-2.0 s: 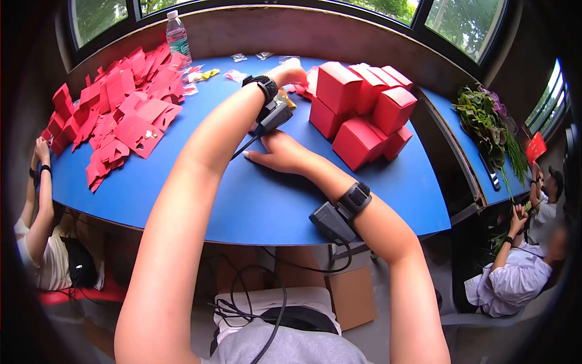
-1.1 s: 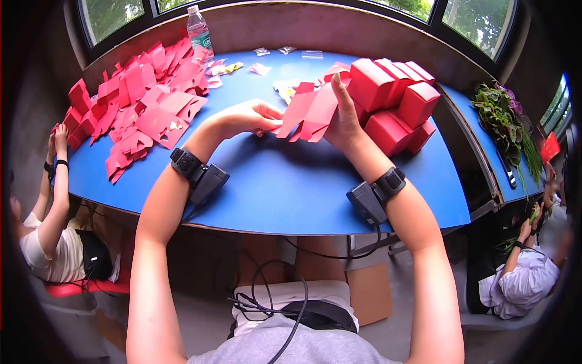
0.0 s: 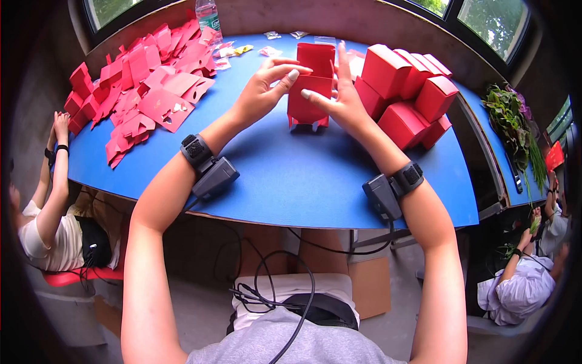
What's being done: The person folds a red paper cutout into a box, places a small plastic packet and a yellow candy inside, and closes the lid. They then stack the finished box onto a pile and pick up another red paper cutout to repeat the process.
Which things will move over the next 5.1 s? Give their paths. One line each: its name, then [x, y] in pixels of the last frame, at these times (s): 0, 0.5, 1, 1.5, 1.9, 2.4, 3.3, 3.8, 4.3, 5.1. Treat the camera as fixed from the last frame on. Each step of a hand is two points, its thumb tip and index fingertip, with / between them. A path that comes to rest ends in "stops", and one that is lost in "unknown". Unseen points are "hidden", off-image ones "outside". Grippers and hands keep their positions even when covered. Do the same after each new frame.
red paper box: [311, 89] [304, 92] [299, 86] [305, 86] [312, 90] [293, 82] [302, 93] [294, 100] [292, 102] [290, 107]
left hand: [301, 82]/[306, 72] [292, 74]/[298, 69] [288, 73]/[289, 63] [278, 53]/[291, 51] [302, 113]/[319, 69] [298, 92]/[278, 61] [298, 79]/[301, 78] [296, 79]/[290, 66] [288, 79]/[291, 68] [277, 92]/[292, 85]
right hand: [306, 92]/[342, 47] [302, 112]/[309, 66] [302, 101]/[325, 58] [317, 74]/[325, 58] [338, 67]/[315, 78] [319, 72]/[333, 46] [319, 77]/[311, 75] [305, 88]/[302, 75] [292, 111]/[302, 81] [293, 119]/[302, 77]

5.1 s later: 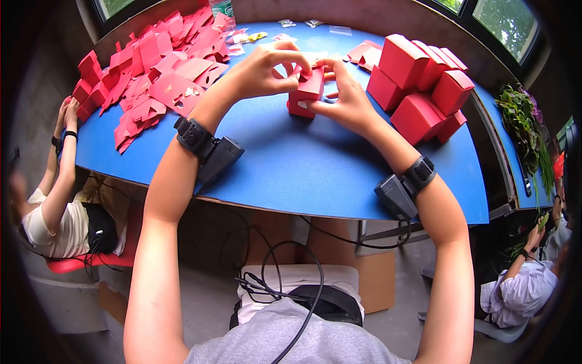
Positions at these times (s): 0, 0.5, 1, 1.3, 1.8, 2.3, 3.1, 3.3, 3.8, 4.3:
red paper box: [306, 92] [307, 93] [329, 70] [331, 73] [329, 84] [323, 98] [309, 62] [290, 50] [316, 98] [314, 91]
white wrapped candy: hidden hidden hidden hidden hidden hidden hidden [314, 58] [331, 69] hidden
left hand: [293, 76]/[309, 70] [298, 82]/[310, 74] [308, 61]/[319, 39] [315, 83]/[325, 76] [319, 103]/[338, 61] [306, 111]/[337, 54] [310, 87]/[309, 49] [307, 73]/[293, 49] [329, 111]/[325, 78] [315, 105]/[316, 70]
right hand: [309, 104]/[319, 62] [307, 103]/[320, 62] [352, 52]/[335, 60] [354, 52]/[327, 63] [350, 54]/[323, 65] [346, 58]/[313, 83] [341, 60]/[313, 88] [340, 60]/[313, 89] [330, 72]/[322, 57] [310, 103]/[321, 61]

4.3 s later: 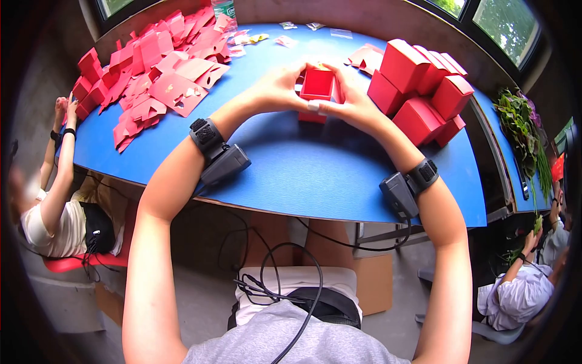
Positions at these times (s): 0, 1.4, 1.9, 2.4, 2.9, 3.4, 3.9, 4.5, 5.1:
white wrapped candy: hidden [338, 55] [338, 55] [338, 55] [338, 55] [324, 57] [322, 68] [317, 93] [317, 93]
left hand: [317, 108]/[318, 74] [319, 85]/[318, 78] [322, 70]/[315, 64] [321, 85]/[316, 77] [320, 30]/[317, 24] [316, 63]/[314, 54] [301, 57]/[314, 57] [317, 59]/[309, 51] [286, 48]/[284, 40]

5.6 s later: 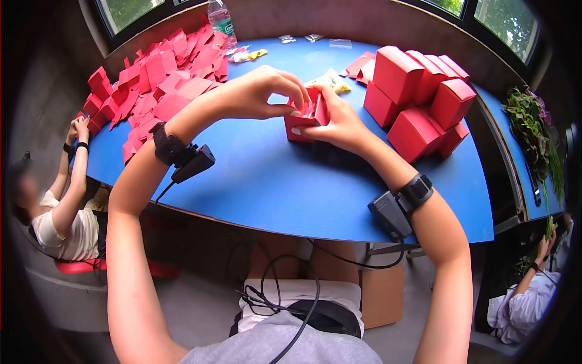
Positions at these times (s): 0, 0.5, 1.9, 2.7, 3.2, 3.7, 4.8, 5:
red paper box: [306, 120] [305, 118] [306, 120] [302, 115] [306, 108] [301, 106] [294, 114] [294, 114]
yellow wrapped candy: [257, 54] [257, 54] [302, 102] [291, 107] hidden hidden hidden hidden
left hand: [293, 111]/[298, 109] [306, 95]/[310, 92] [300, 87]/[313, 92] [293, 97]/[281, 59] [287, 87]/[294, 70] [296, 95]/[298, 68] [291, 98]/[302, 92] [286, 103]/[298, 99]
right hand: [298, 131]/[309, 90] [299, 133]/[308, 93] [301, 137]/[308, 90] [297, 115]/[319, 73] [311, 93]/[338, 73] [314, 96]/[308, 66] [302, 120]/[300, 87] [296, 127]/[298, 88]

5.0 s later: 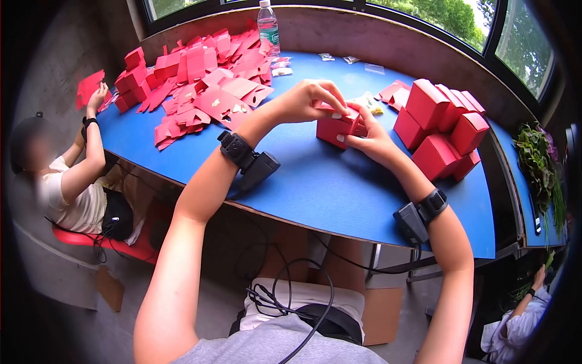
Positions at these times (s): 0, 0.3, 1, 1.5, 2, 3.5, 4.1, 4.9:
red paper box: [337, 126] [338, 125] [427, 112] [452, 134] stops
red paper box: [395, 95] [395, 95] [395, 95] [395, 95] [395, 95] [395, 95] [395, 95] [393, 80]
left hand: [336, 115]/[347, 113] [330, 129]/[341, 123] [423, 123]/[452, 107] [452, 132]/[468, 124] [446, 126]/[471, 133] [186, 83]/[186, 83] [364, 67]/[355, 68] [385, 77]/[380, 81]
right hand: [340, 137]/[343, 103] [341, 140]/[344, 105] [341, 144]/[345, 116] [342, 145]/[342, 116] [341, 146]/[342, 118] [340, 141]/[338, 119] [342, 143]/[340, 122] [342, 144]/[341, 125]

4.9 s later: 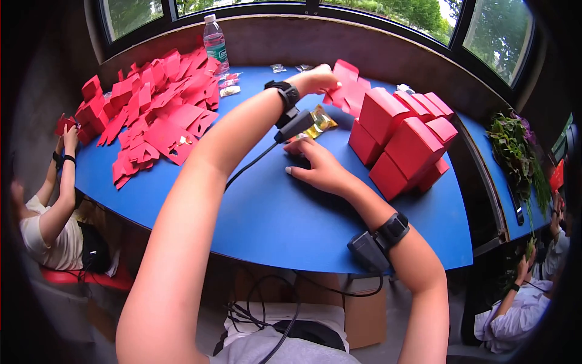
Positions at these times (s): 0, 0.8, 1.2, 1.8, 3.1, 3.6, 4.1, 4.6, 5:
red paper box: [347, 88] [292, 123] [288, 115] [278, 139] [283, 137] [283, 142] [283, 144] [284, 139] [285, 136]
left hand: [339, 85]/[334, 90] [296, 131]/[289, 99] [289, 127]/[286, 97] [273, 106]/[291, 127] [274, 108]/[285, 115] [276, 113]/[284, 124] [276, 114]/[277, 128] [281, 118]/[288, 116] [284, 123]/[289, 114]
right hand: [289, 170]/[288, 149] [320, 101]/[324, 94] [292, 135]/[306, 92] [289, 152]/[287, 109] [286, 143]/[308, 91] [292, 138]/[307, 102] [282, 143]/[306, 110] [284, 150]/[298, 104] [288, 151]/[295, 113]

